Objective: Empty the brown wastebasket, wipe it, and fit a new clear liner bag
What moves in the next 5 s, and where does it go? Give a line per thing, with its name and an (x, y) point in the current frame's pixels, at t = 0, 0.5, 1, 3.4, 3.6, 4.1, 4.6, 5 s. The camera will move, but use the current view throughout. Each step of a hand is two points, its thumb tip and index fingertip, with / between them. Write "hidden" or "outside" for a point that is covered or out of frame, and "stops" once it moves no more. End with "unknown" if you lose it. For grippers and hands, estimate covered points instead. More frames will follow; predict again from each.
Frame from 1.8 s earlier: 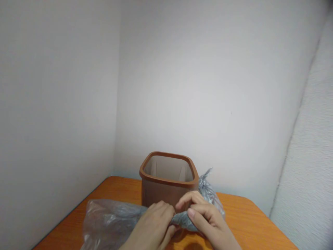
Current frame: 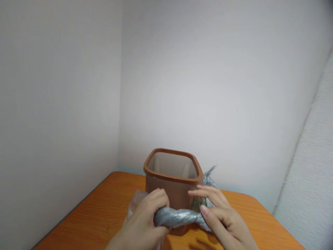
empty gray plastic liner bag: (165, 217) (150, 221) (145, 223) (79, 193) stops
clear plastic bag filled with trash: (207, 194) (207, 194) (207, 194) (207, 194) (207, 194) (217, 194) (234, 131) (179, 120)
brown wastebasket: (173, 186) (173, 186) (173, 186) (173, 186) (173, 186) (169, 194) stops
left hand: (163, 229)/(166, 223) (148, 198)/(146, 213) (144, 194)/(145, 213) (133, 164)/(133, 154) (156, 172)/(159, 158) (161, 186)/(150, 186) (159, 189)/(146, 188) (156, 186)/(151, 183)
right hand: (202, 210)/(198, 231) (169, 222)/(177, 194) (142, 247)/(141, 224) (222, 208)/(219, 195) (208, 194)/(206, 173) (219, 181)/(215, 178) (245, 114)/(239, 111) (202, 97)/(203, 93)

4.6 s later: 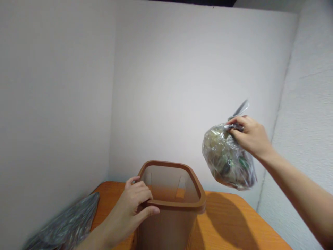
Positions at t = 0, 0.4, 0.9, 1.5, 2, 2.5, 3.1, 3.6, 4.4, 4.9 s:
clear plastic bag filled with trash: (228, 157) (180, 144) (164, 183) (171, 188) (169, 189) (172, 192) (164, 188) (166, 183) (167, 186) (167, 201)
left hand: (160, 210)/(147, 210) (157, 208)/(151, 204) (154, 163)/(154, 165) (164, 172)/(166, 172) (162, 176)/(160, 177) (168, 186)/(163, 185) (157, 174)/(153, 177) (154, 171)/(158, 166) (146, 184)/(148, 175) (116, 225)/(128, 225)
right hand: (232, 130)/(227, 127) (196, 115)/(196, 111) (175, 164)/(169, 162) (182, 170)/(182, 168) (182, 174)/(181, 175) (182, 179)/(180, 180) (177, 171)/(178, 173) (189, 161)/(188, 164) (194, 180)/(192, 169) unknown

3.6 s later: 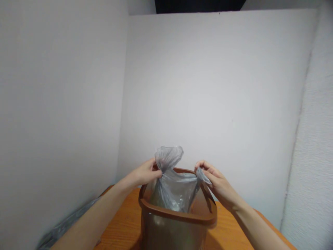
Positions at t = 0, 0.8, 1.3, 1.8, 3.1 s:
clear plastic bag filled with trash: (175, 191) (176, 194) (177, 211) (184, 210) (176, 188)
left hand: (163, 177)/(166, 172) (155, 191)/(157, 182) (125, 233)/(137, 233) (147, 206)/(152, 189) (142, 167)/(138, 175)
right hand: (200, 168)/(198, 171) (205, 189)/(202, 177) unknown

